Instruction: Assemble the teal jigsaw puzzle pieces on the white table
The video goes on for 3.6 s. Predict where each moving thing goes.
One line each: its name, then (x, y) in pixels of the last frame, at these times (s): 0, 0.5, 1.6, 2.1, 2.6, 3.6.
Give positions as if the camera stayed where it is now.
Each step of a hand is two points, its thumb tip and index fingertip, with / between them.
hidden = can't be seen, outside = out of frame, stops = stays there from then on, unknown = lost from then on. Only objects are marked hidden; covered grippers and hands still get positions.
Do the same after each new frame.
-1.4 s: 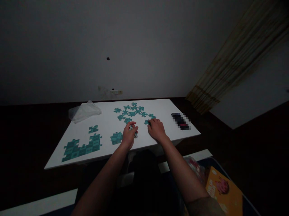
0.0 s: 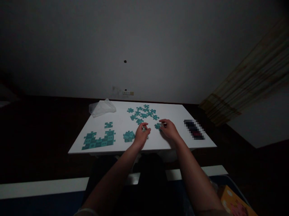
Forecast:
teal puzzle piece: hidden (149, 115) (148, 115) (151, 126) hidden hidden
teal puzzle piece: (140, 121) (140, 121) (140, 121) (140, 121) (139, 121) (146, 127)
left hand: (152, 129)/(148, 125) (150, 128)/(147, 124) (150, 129)/(147, 127) (148, 126)/(144, 124) (144, 128)/(142, 126) (145, 126)/(141, 125)
right hand: (160, 127)/(158, 122) (152, 118)/(153, 115) (147, 117)/(146, 114) (151, 123)/(151, 120) (139, 122)/(140, 119) (144, 128)/(145, 124)

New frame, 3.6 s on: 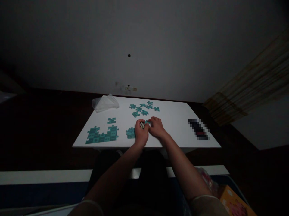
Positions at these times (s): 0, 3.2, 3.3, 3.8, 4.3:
teal puzzle piece: (145, 113) (145, 113) (145, 113) (151, 118) (146, 122)
right hand: (146, 125)/(148, 121) (145, 114)/(145, 114) (143, 114)/(144, 112) (149, 118)/(150, 117) (147, 121)/(148, 120)

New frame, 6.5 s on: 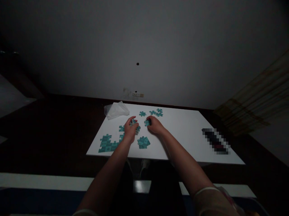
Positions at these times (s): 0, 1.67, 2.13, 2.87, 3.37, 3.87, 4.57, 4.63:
bunch of teal puzzle pieces: (135, 126) (138, 125) (139, 126) (138, 125) (140, 126) (141, 126) (149, 135) (150, 136)
teal puzzle piece: (153, 113) (153, 113) (149, 116) (147, 124) (143, 124) hidden hidden hidden
left hand: (139, 123)/(136, 117) (142, 123)/(138, 118) (143, 126)/(141, 120) (144, 127)/(141, 120) (145, 125)/(141, 119) (145, 128)/(144, 121) (151, 134)/(155, 128) (152, 135)/(157, 129)
right hand: (148, 126)/(146, 120) (145, 116)/(144, 115) (151, 119)/(148, 116) (148, 125)/(145, 122) (142, 122)/(143, 120) (157, 120)/(156, 117) (158, 112)/(157, 110) (158, 112)/(157, 111)

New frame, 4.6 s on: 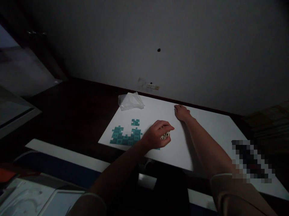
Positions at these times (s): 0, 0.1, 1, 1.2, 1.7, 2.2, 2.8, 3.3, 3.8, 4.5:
bunch of teal puzzle pieces: (165, 136) (166, 137) (187, 146) (192, 145) (189, 145) (190, 145) (185, 143) (183, 141) (189, 146) (189, 146)
teal puzzle piece: hidden hidden (201, 149) (208, 150) hidden hidden hidden hidden hidden hidden
teal puzzle piece: hidden hidden hidden hidden hidden hidden (202, 142) (198, 141) (220, 142) hidden
teal puzzle piece: hidden hidden hidden hidden hidden hidden hidden hidden (203, 147) (212, 139)
left hand: (168, 136)/(174, 130) (169, 137)/(176, 131) (195, 147)/(190, 138) (200, 145)/(192, 135) (196, 144)/(186, 132) (193, 143)/(185, 133) (188, 141)/(181, 132) (186, 138)/(178, 131) (192, 142)/(184, 135) (193, 142)/(184, 133)
right hand: (175, 109)/(174, 107) (176, 110)/(174, 108) (198, 140)/(201, 137) (200, 140)/(199, 136) (199, 141)/(193, 136) (198, 146)/(197, 136) (203, 141)/(204, 137) (204, 140)/(200, 137) (204, 142)/(198, 139) (216, 142)/(217, 142)

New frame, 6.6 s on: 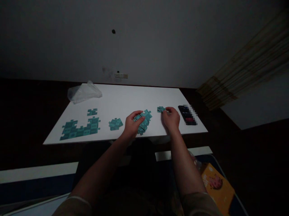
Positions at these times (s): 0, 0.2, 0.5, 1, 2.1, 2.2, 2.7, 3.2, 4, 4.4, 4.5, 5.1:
bunch of teal puzzle pieces: (143, 122) (143, 123) (142, 123) (142, 123) (141, 123) (141, 123) (141, 123) (140, 124) (139, 128) (127, 131) (126, 132) (119, 135)
teal puzzle piece: (147, 114) (148, 115) (149, 114) (159, 111) hidden hidden hidden hidden hidden hidden hidden hidden
teal puzzle piece: hidden hidden hidden hidden (153, 111) (158, 110) (161, 110) hidden hidden hidden hidden hidden
teal puzzle piece: hidden hidden hidden hidden hidden hidden (146, 116) (149, 116) (149, 113) (129, 110) (125, 110) (122, 110)
left hand: (146, 118)/(143, 113) (147, 117)/(143, 113) (145, 115)/(142, 113) (145, 114)/(142, 114) (144, 119)/(142, 111) (144, 119)/(142, 112) (145, 116)/(141, 113) (143, 114)/(140, 113) (140, 119)/(139, 118) (127, 121)/(127, 121) (125, 123)/(125, 122) (118, 125)/(118, 121)
right hand: (163, 110)/(166, 110) (150, 115)/(151, 111) (151, 114)/(152, 111) (161, 111)/(162, 108) (154, 113)/(157, 112) (160, 111)/(161, 110) (147, 118)/(148, 116) (153, 114)/(151, 118) (150, 114)/(151, 116) (132, 112)/(132, 111) (129, 112)/(129, 111) (123, 125)/(124, 123)

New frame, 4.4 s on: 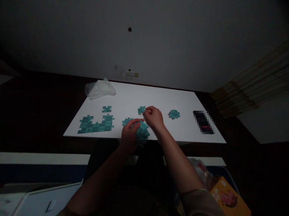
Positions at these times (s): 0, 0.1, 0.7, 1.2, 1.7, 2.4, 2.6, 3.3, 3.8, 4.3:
bunch of teal puzzle pieces: (142, 132) (140, 133) (134, 136) (138, 138) (142, 141) (146, 137) (145, 137) (148, 137) (148, 135) (146, 137)
teal puzzle piece: (142, 110) (138, 110) (135, 110) stops
teal puzzle piece: hidden hidden (136, 127) (141, 127) (147, 129) (156, 128) (154, 127) (154, 121) (150, 118) (152, 119)
left hand: (143, 122)/(141, 122) (140, 123)/(139, 122) (135, 125)/(133, 121) (141, 132)/(136, 121) (143, 128)/(141, 124) (150, 124)/(147, 121) (149, 124)/(147, 122) (154, 127)/(150, 125) (151, 123)/(148, 123) (150, 125)/(146, 124)
right hand: (144, 112)/(144, 112) (142, 112)/(141, 111) (139, 126)/(139, 124) (140, 133)/(144, 125) (149, 134)/(154, 126) (154, 132)/(160, 124) (155, 131)/(157, 120) (159, 119)/(157, 117) (154, 123)/(156, 114) (154, 122)/(156, 116)

